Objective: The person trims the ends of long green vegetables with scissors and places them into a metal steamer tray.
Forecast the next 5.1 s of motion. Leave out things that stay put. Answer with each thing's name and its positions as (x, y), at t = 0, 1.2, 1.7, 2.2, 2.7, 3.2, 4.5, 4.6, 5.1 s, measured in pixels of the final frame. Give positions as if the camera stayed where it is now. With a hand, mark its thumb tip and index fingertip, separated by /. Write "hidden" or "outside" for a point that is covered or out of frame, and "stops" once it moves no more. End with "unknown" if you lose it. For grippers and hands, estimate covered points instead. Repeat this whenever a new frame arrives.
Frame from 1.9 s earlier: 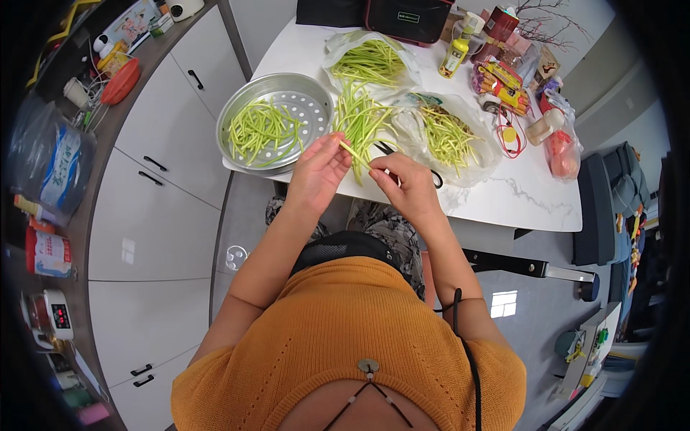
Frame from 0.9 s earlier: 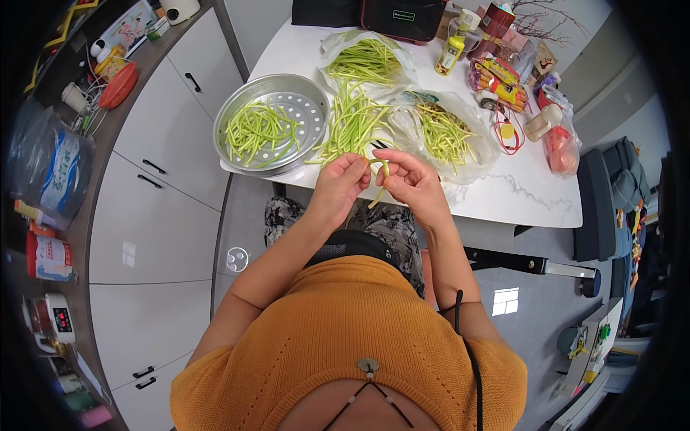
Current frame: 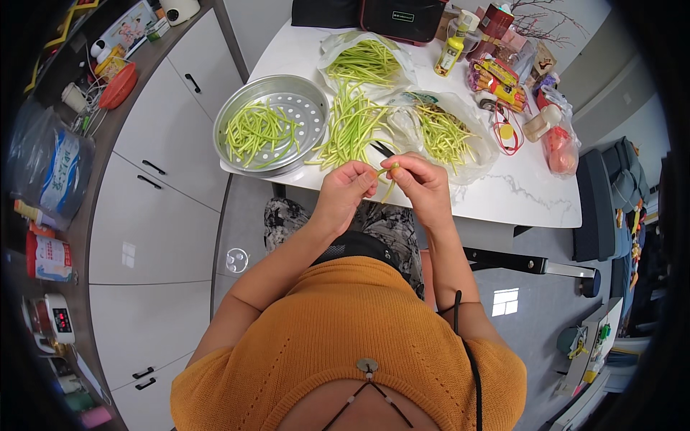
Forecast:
black scissors: (388, 152) (388, 152) (388, 152) (388, 152) (388, 152) (411, 170) (460, 178) stops
short green vegetable stalk: (389, 168) (385, 164) (384, 162) (384, 163) (369, 166) (369, 164) (426, 136) (429, 143) (435, 151)
left hand: (370, 173)/(372, 175) (369, 178)/(372, 170) (377, 179)/(378, 176) (375, 176)/(374, 172) (358, 159)/(362, 160) (355, 151)/(361, 153) (417, 122)/(418, 129) (422, 127)/(422, 135) (434, 144)/(431, 151)
right hand: (390, 171)/(383, 161) (397, 169)/(396, 163) (400, 161)/(402, 155) (401, 164)/(401, 158) (423, 179)/(425, 170) (426, 187)/(421, 169) (445, 189)/(435, 184) (444, 191)/(436, 184) (442, 181)/(440, 171)

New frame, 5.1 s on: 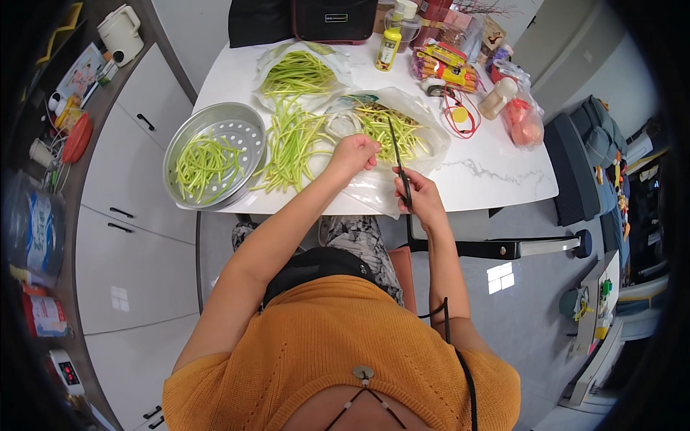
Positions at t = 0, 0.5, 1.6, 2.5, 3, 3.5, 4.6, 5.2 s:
black scissors: (402, 175) (365, 189) (354, 183) (337, 184) (333, 188) (329, 193) stops
short green vegetable stalk: (383, 151) (250, 144) hidden hidden hidden hidden hidden hidden
long green vegetable stalk: hidden hidden (295, 129) (303, 101) (316, 130) (292, 160) (278, 170) (285, 171)
left hand: (380, 144)/(378, 152) (245, 154)/(243, 148) (289, 136)/(292, 137) (285, 148)/(293, 149) (315, 166)/(326, 160) (292, 157)/(299, 152) (299, 173)/(307, 173) (298, 171)/(308, 171)
right hand: (394, 181)/(392, 170) (384, 203)/(388, 180) (377, 194)/(376, 179) (360, 177)/(359, 170) (323, 181)/(328, 175) (329, 189)/(332, 183) (370, 150)/(370, 138) (343, 178)/(341, 174)

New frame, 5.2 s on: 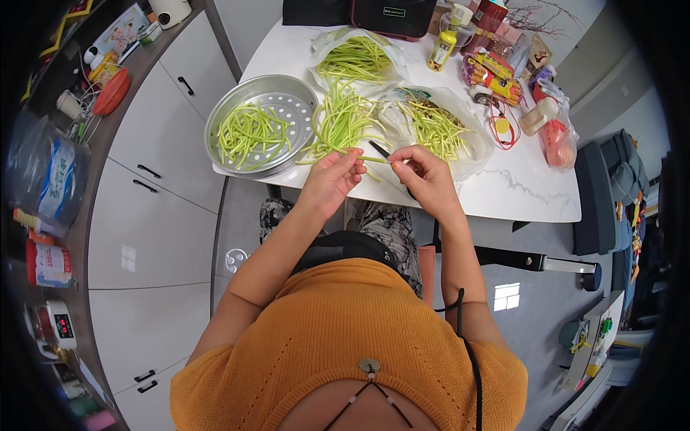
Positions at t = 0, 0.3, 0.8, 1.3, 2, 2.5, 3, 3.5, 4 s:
long green vegetable stalk: (336, 150) (347, 153) (350, 152) (366, 139) (390, 163) (391, 149) (401, 148) (407, 156) (397, 172)
left hand: (349, 152)/(358, 153) (354, 152)/(364, 153) (359, 158)/(368, 160) (357, 161)/(363, 162) (372, 185)/(374, 175) (369, 172)/(372, 166) (369, 176)/(373, 166) (369, 175)/(373, 166) (377, 184)/(382, 175)
right hand: (394, 166)/(391, 162) (395, 169)/(395, 169) (435, 137)/(440, 140) (434, 133)/(427, 131) (405, 155)/(408, 158) (412, 147)/(401, 149) (431, 134)/(398, 144) (429, 153)/(393, 147) (405, 160)/(394, 156)

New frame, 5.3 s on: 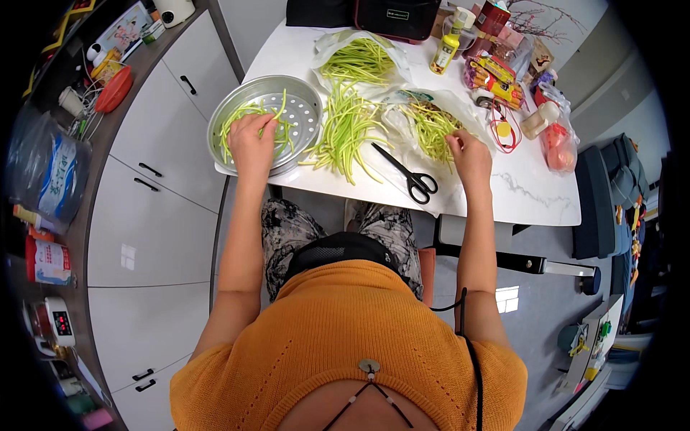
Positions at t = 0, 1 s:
long green vegetable stalk: (277, 114) (270, 135)
left hand: (274, 124)/(270, 115) (340, 145)/(337, 134)
right hand: (448, 140)/(453, 138) (417, 153)/(422, 152)

